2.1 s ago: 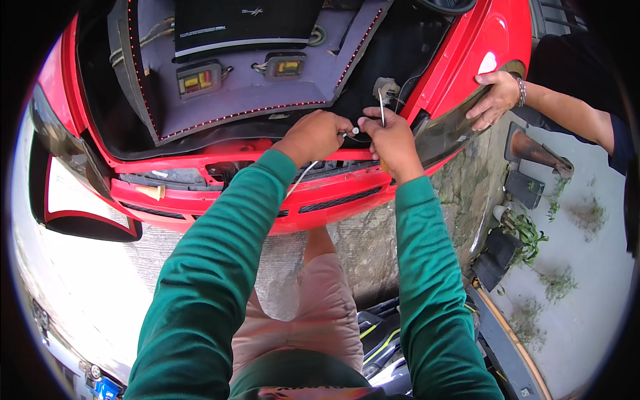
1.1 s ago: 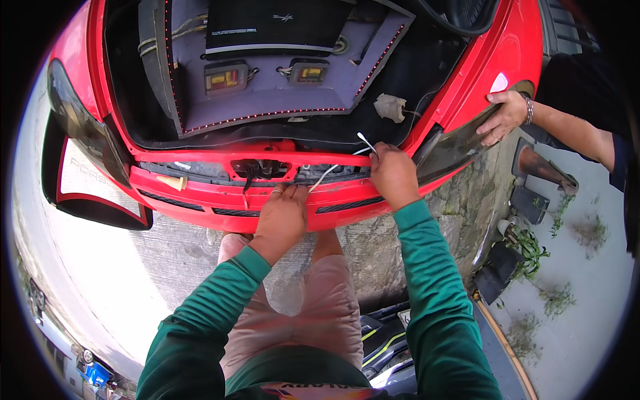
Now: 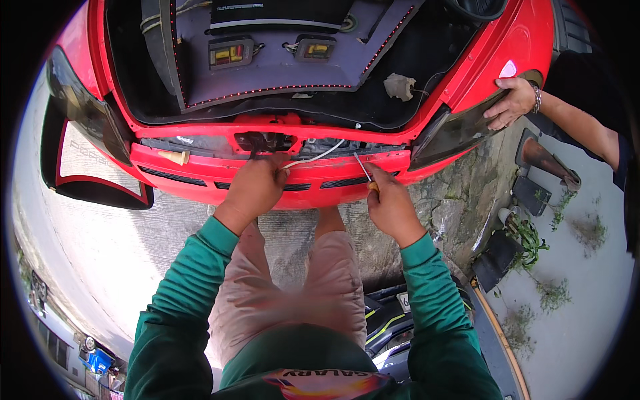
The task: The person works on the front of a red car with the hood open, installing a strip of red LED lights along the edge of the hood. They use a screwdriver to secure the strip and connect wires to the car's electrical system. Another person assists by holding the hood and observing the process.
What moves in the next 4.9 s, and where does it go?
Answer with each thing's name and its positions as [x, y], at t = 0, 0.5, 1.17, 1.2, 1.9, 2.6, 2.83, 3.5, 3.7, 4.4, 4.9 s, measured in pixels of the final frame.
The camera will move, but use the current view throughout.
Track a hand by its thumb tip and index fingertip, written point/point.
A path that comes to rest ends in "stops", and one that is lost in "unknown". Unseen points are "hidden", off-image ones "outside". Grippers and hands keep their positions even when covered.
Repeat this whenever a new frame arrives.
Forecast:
white cable with end fittings: [324, 154] [318, 156] [311, 158] [309, 157] [304, 155] [313, 136] [320, 136] [319, 142] [318, 139] [334, 113] [340, 113]
yellow-handled screwdriver: [370, 180] [353, 168] [347, 155] [345, 155] [338, 150] hidden hidden [335, 170] [326, 173] [336, 150] [342, 143]
left hand: [286, 172]/[287, 159] [336, 133]/[343, 119] [331, 134]/[345, 119] [333, 133]/[345, 118] [341, 126]/[335, 120] [340, 109]/[324, 99] [344, 108]/[324, 101] [339, 110]/[320, 103] [344, 111]/[326, 114] [333, 93]/[335, 99] [314, 68]/[320, 77]
right hand: [375, 190]/[368, 164] [353, 170]/[351, 155] [344, 162]/[347, 150] [345, 160]/[348, 149] [337, 160]/[340, 152] [336, 161]/[339, 152] [333, 163]/[338, 156] [330, 174]/[332, 174] [322, 173]/[327, 168] [329, 156]/[334, 152] [344, 156]/[346, 149]

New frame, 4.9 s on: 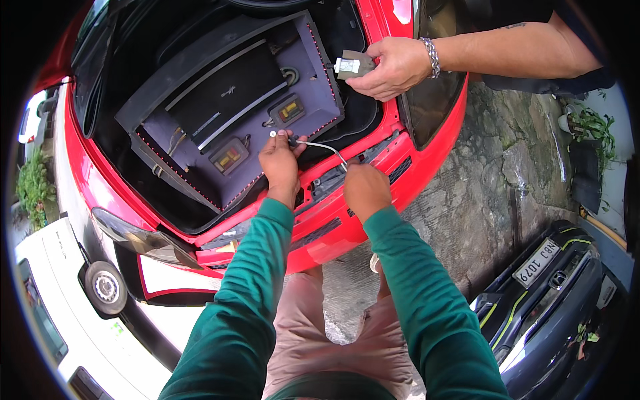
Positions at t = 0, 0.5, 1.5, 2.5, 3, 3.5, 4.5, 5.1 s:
white cable with end fittings: [326, 147] [308, 151] [308, 165] [301, 150] [298, 153] [262, 167] outside outside
yellow-handled screwdriver: [346, 169] [361, 161] [366, 158] [361, 162] [363, 166] [308, 155] outside outside
left hand: [280, 130]/[291, 133] [250, 135]/[258, 134] [240, 175]/[247, 172] [268, 136]/[281, 136] [277, 167]/[290, 167] [189, 164]/[209, 156] outside outside
right hand: [354, 178]/[354, 172] [357, 170]/[356, 162] [359, 167]/[361, 163] [352, 166]/[360, 164] [349, 167]/[356, 165] [301, 159]/[305, 153] outside outside

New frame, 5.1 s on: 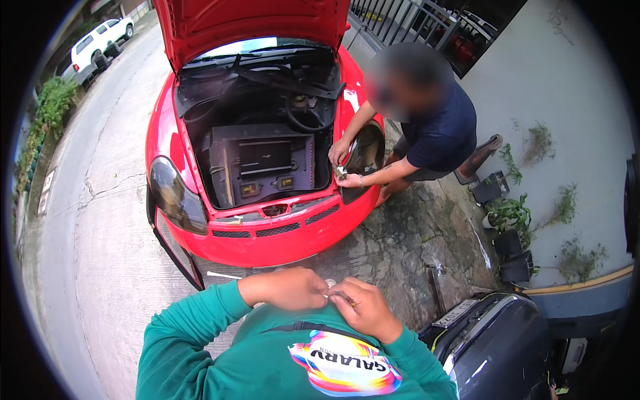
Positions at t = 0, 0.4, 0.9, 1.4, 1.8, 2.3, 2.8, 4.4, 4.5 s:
white cable with end fittings: [329, 292] [292, 284] [235, 284] [299, 267] [307, 249] [322, 244] [317, 244] [310, 244] [310, 247]
yellow-handled screwdriver: [352, 303] [324, 286] [324, 275] [370, 275] [381, 282] [381, 290] [369, 295] [330, 270] [328, 269]
left hand: [324, 302]/[322, 301] [292, 294]/[291, 297] [285, 275]/[286, 287] [253, 272]/[263, 278] [264, 223]/[270, 220] [284, 205]/[295, 203] [278, 196]/[288, 198] [313, 202]/[321, 196] [316, 205]/[325, 200]
right hand: [335, 299]/[333, 293] [303, 284]/[303, 279] [304, 278]/[300, 263] [369, 250]/[365, 248] [381, 262]/[378, 262] [383, 272]/[381, 270] [365, 282]/[368, 276] [318, 265]/[323, 251] [310, 262]/[313, 252]

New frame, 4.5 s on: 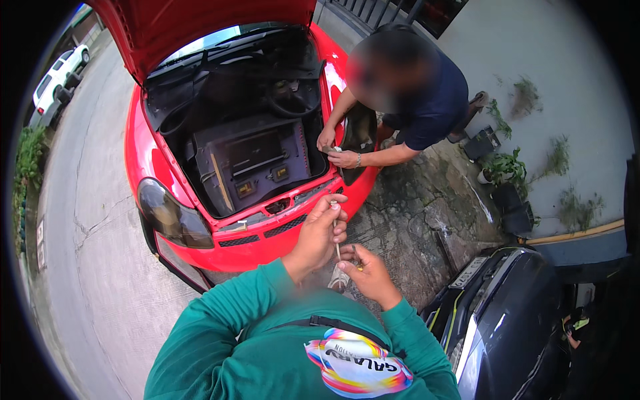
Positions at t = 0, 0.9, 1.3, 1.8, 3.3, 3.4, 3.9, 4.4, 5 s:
white cable with end fittings: [338, 250] [360, 248] [348, 243] [339, 248] [340, 243] [336, 240] [335, 244] [354, 248] [357, 263]
yellow-handled screwdriver: [359, 267] [369, 267] [358, 259] [354, 265] [356, 258] [352, 255] [352, 262] hidden hidden
left hand: [338, 207]/[345, 199] [327, 197]/[334, 196] [333, 191]/[335, 190] [331, 197]/[334, 197] [245, 281]/[241, 281] [246, 278]/[241, 275] [278, 220]/[267, 216] [279, 219]/[276, 218] [285, 219]/[281, 214]
right hand: [340, 264]/[340, 252] [361, 247]/[355, 251] [347, 242]/[342, 246] [342, 251]/[335, 252] [341, 246]/[336, 251] [339, 244]/[333, 249] [335, 250]/[332, 255] [353, 251]/[350, 255] [358, 266]/[355, 271]

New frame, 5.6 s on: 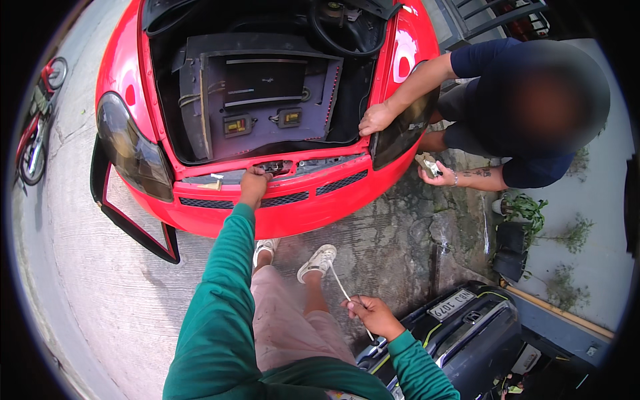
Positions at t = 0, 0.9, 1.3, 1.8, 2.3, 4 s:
white cable with end fittings: [348, 298] [343, 234] [314, 186] [314, 177] [317, 179] [339, 213]
yellow-handled screwdriver: hidden [356, 245] hidden hidden hidden [352, 226]
left hand: [267, 174]/[265, 173] [261, 168]/[262, 171] [256, 172]/[258, 176] [259, 173]/[260, 178] [259, 174]/[256, 178] [287, 181]/[286, 177]
right hand: [349, 305]/[342, 306] [346, 240]/[343, 242] [318, 190]/[318, 192] [320, 178]/[320, 178] [320, 185]/[318, 188] [342, 221]/[334, 221]

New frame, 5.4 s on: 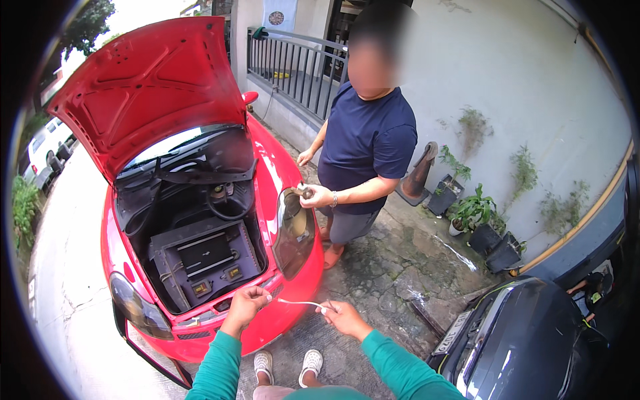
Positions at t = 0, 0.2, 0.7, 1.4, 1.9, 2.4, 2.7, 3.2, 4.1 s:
white cable with end fittings: [313, 303] [317, 301] [318, 301] [310, 325] [306, 336] [302, 332] [299, 333] [295, 335] [303, 372]
yellow-handled screwdriver: [333, 308] [337, 305] [341, 306] [357, 335] [353, 331] [363, 330] [371, 338] [367, 330] [345, 353]
left hand: [269, 297]/[270, 297] [275, 297]/[275, 295] [274, 303]/[274, 298] [253, 308]/[255, 306] [254, 322]/[254, 326] [246, 314]/[244, 323] [242, 313]/[242, 322] [242, 318]/[241, 325] [272, 384]/[276, 383]
right hand: [323, 309]/[316, 311] [327, 307]/[320, 308] [329, 310]/[322, 312] [341, 337]/[332, 339] [336, 333]/[328, 337] [345, 328]/[337, 330] [354, 336]/[346, 335] [360, 332]/[353, 330] [335, 360]/[333, 356]

